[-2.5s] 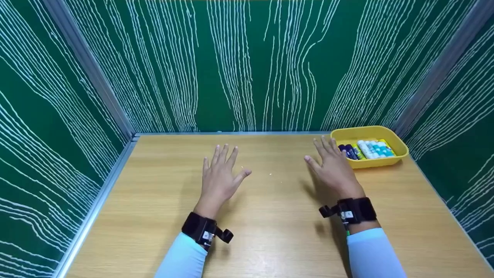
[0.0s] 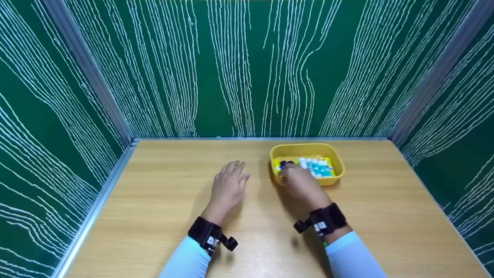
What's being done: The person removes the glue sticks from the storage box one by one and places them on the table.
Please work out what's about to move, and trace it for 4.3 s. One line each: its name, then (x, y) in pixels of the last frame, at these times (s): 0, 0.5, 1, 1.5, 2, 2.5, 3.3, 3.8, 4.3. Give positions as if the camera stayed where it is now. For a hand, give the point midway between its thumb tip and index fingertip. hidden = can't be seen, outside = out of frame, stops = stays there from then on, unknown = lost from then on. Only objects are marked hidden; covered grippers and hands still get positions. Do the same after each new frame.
yellow plastic storage box: (306, 163) (277, 173) (267, 179) (266, 180) (259, 182) stops
teal and white glue stick: (320, 168) (289, 178) (284, 186) (282, 185) (277, 188) (277, 188) (276, 187) (276, 184) (279, 180)
teal and white glue stick: (315, 168) (282, 177) (278, 185) (276, 183) (272, 187) stops
teal and white glue stick: (310, 167) (291, 175) (272, 184) (270, 181) (265, 186) stops
teal and white glue stick: (326, 168) (296, 178) (289, 186) (288, 186) hidden hidden hidden hidden hidden
left hand: (257, 166) (241, 163) (243, 171) (241, 174) (234, 170) stops
right hand: (291, 178) (259, 190) (245, 198) (248, 194) (285, 176) (285, 185) (284, 181) (283, 178) (286, 172)

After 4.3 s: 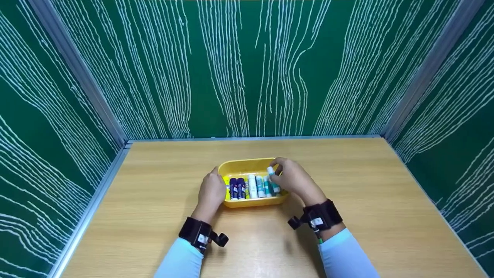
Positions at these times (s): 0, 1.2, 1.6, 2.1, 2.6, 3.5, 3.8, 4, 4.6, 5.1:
teal and white glue stick: (273, 179) (309, 170) (308, 176) (294, 184) (293, 189) (292, 191) (292, 191) (292, 191) hidden hidden
right hand: (280, 171) (316, 162) (316, 168) (301, 175) (298, 177) (297, 177) (297, 176) (298, 174) (297, 164) (279, 169)

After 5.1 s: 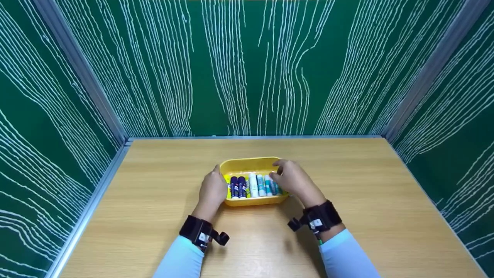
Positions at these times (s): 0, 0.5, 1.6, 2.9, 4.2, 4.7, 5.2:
teal and white glue stick: (268, 185) (268, 185) (268, 185) (273, 178) (298, 168) (302, 173) (299, 179)
right hand: (281, 168) (275, 176) (274, 181) (280, 171) (306, 160) (309, 165) (306, 171)

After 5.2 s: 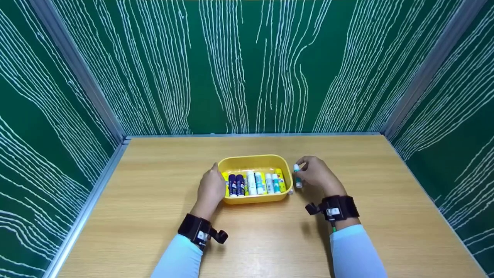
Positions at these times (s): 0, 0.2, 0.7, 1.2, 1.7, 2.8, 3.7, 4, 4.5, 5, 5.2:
right hand: (305, 169) (304, 171) (301, 173) (300, 172) (301, 171) (274, 162) (265, 173) (265, 174) stops

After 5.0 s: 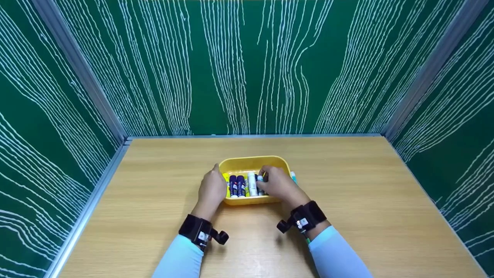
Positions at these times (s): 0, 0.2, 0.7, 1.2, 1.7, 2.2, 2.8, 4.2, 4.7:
teal and white glue stick: (261, 185) (261, 184) (263, 183) (273, 175) (287, 167) (300, 166) (311, 171) (300, 181) (300, 181)
right hand: (267, 179) (268, 178) (271, 173) (281, 165) (295, 157) (308, 155) (319, 162) (307, 172) (306, 172)

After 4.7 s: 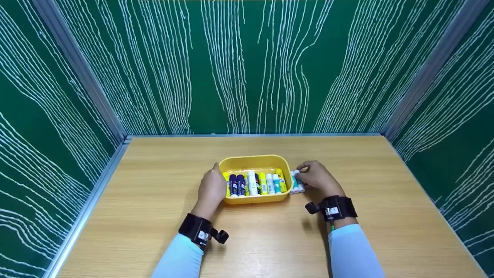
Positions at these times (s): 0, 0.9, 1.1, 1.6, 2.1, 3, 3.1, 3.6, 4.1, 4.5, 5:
right hand: (306, 171) (310, 173) (308, 174) (308, 173) (305, 163) (282, 173) (282, 175) (284, 180) (282, 178) (280, 179) (283, 170)

